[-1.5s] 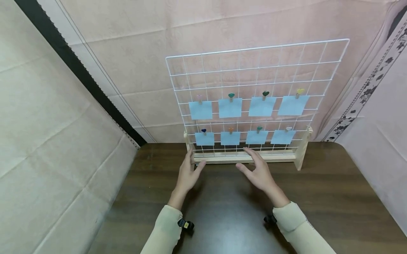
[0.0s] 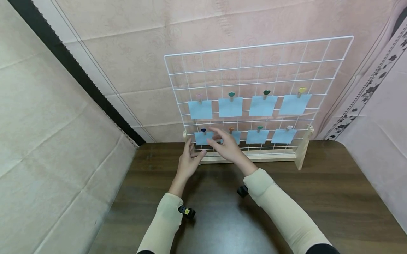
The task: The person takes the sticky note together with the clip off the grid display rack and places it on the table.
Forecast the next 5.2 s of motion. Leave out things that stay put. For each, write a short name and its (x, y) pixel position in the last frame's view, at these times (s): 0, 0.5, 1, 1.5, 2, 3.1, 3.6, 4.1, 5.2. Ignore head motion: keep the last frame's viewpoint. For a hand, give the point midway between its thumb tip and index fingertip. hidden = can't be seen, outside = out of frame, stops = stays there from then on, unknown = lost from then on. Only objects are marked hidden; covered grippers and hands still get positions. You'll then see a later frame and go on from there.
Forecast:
light blue sticky note: (203, 138) (203, 138) (203, 138) (202, 139) (202, 140) (202, 148) (202, 151) (204, 156) (199, 169)
dark blue heart clip: (203, 131) (203, 131) (204, 131) (204, 131) (204, 130) (211, 132) (217, 136) (225, 140) (246, 159)
left hand: (196, 143) (195, 141) (195, 139) (197, 142) (197, 143) (193, 150) (193, 153) (194, 157) (190, 170)
right hand: (207, 134) (204, 130) (202, 129) (201, 130) (201, 129) (208, 130) (215, 134) (223, 138) (245, 157)

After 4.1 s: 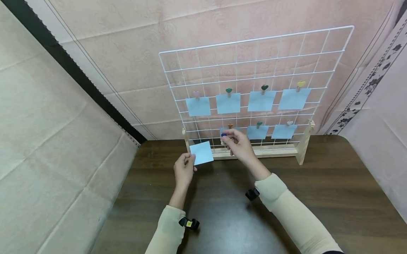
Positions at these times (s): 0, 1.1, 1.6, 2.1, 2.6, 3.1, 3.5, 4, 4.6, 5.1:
light blue sticky note: (202, 153) (198, 166) (196, 171) (196, 173) (195, 177) (194, 179) (191, 180) stops
dark blue heart clip: (223, 137) (245, 156) (255, 163) (264, 168) (266, 172) (270, 176) (273, 176) (275, 177) stops
left hand: (193, 155) (190, 168) (188, 172) (188, 174) (188, 177) (187, 179) (185, 180) stops
right hand: (221, 135) (244, 154) (254, 160) (263, 164) (264, 170) (268, 173) (272, 174) (272, 175) (274, 175) (274, 171)

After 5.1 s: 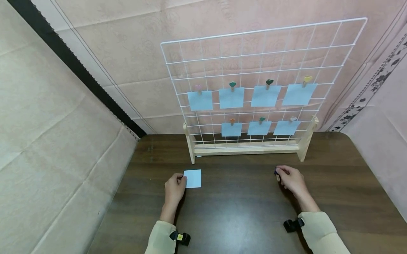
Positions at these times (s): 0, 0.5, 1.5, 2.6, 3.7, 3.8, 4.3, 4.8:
left hand: (183, 176) (184, 176) (196, 167) (213, 151) (217, 140) (217, 139) (219, 136) (220, 133)
right hand: (275, 168) (276, 167) (259, 159) (249, 142) (239, 126) (239, 126) (233, 119) (231, 118)

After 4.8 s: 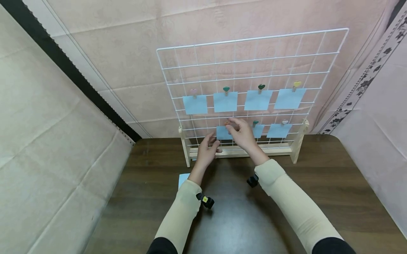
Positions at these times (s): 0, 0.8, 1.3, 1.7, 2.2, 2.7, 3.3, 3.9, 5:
light blue sticky note: (225, 133) (224, 134) (225, 135) (224, 135) (223, 136) (221, 138) (220, 140) (218, 143) (217, 151)
orange heart clip: (226, 125) (226, 124) (226, 125) (226, 125) (227, 124) (229, 125) (232, 127) (236, 130) (245, 137)
left hand: (215, 136) (217, 136) (218, 136) (217, 136) (215, 138) (212, 140) (211, 143) (209, 145) (209, 154)
right hand: (225, 121) (223, 122) (222, 123) (223, 122) (224, 122) (225, 123) (229, 125) (234, 127) (243, 134)

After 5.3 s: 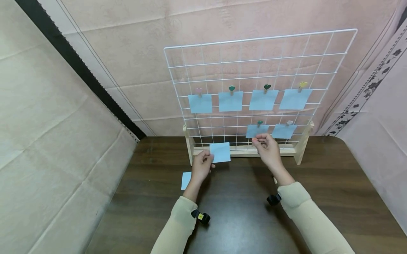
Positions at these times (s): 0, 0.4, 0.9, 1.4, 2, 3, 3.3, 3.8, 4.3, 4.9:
light blue sticky note: (220, 152) (219, 153) (218, 157) (216, 160) (216, 166) (212, 174) (211, 176) stops
orange heart clip: (254, 140) (258, 143) (263, 148) (266, 152) (273, 157) (277, 164) (279, 167) (282, 170) (283, 174) (283, 177)
left hand: (212, 154) (211, 155) (210, 159) (208, 162) (207, 166) (204, 174) (203, 174) (204, 176) stops
right hand: (253, 139) (256, 142) (262, 146) (266, 149) (272, 153) (277, 160) (278, 162) (281, 166) (280, 171) (280, 174)

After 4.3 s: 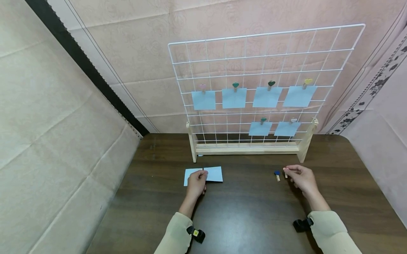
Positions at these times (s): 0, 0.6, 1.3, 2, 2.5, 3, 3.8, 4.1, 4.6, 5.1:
left hand: (206, 173) (207, 174) (208, 174) (206, 173) (203, 170) (212, 169) (227, 163) (231, 163) (236, 157) (241, 149)
right hand: (283, 169) (283, 172) (282, 172) (283, 170) (282, 163) (282, 157) (277, 145) (275, 140) (271, 131) (270, 125)

